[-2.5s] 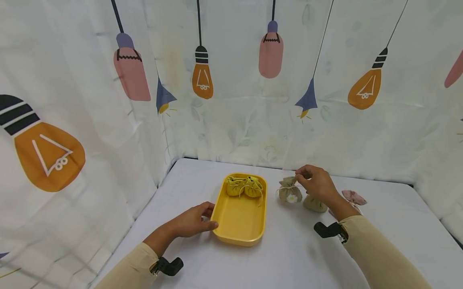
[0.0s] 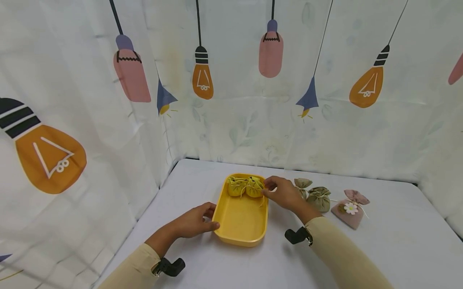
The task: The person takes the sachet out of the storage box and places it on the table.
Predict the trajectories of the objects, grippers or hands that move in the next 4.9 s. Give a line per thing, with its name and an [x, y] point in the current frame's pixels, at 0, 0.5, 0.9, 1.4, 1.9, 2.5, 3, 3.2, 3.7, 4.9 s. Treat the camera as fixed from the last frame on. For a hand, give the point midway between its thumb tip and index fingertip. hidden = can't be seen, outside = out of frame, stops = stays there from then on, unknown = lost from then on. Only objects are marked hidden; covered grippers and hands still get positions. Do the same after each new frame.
yellow drawstring sachet: [255, 188] [254, 188] [254, 189] [256, 193] [258, 191] [276, 190] [290, 193] [296, 194] [302, 199] [321, 209]
right hand: [256, 190] [253, 191] [254, 187] [257, 183] [261, 179] [276, 178] [291, 181] [296, 183] [306, 188] [325, 199]

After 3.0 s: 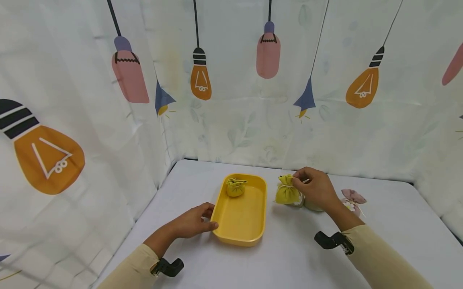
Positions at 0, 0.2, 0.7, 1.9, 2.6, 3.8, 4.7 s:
yellow drawstring sachet: [287, 192] [293, 194] [299, 198] [317, 208] [319, 222] stops
right hand: [289, 181] [294, 182] [303, 188] [323, 198] [307, 189] [275, 185] [255, 185]

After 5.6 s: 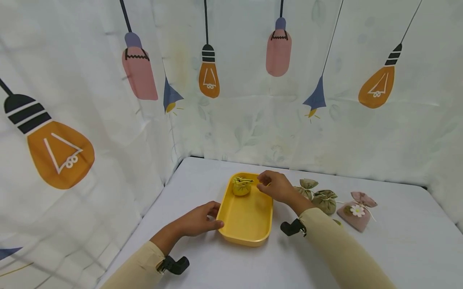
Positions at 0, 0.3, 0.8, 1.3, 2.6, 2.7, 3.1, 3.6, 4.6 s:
yellow drawstring sachet: [242, 187] [242, 187] [242, 187] [241, 188] [262, 187] [262, 187] [274, 187] [287, 194] [298, 207]
right hand: [251, 185] [249, 185] [245, 186] [244, 186] [261, 179] [263, 178] [273, 177] [288, 184] [299, 200]

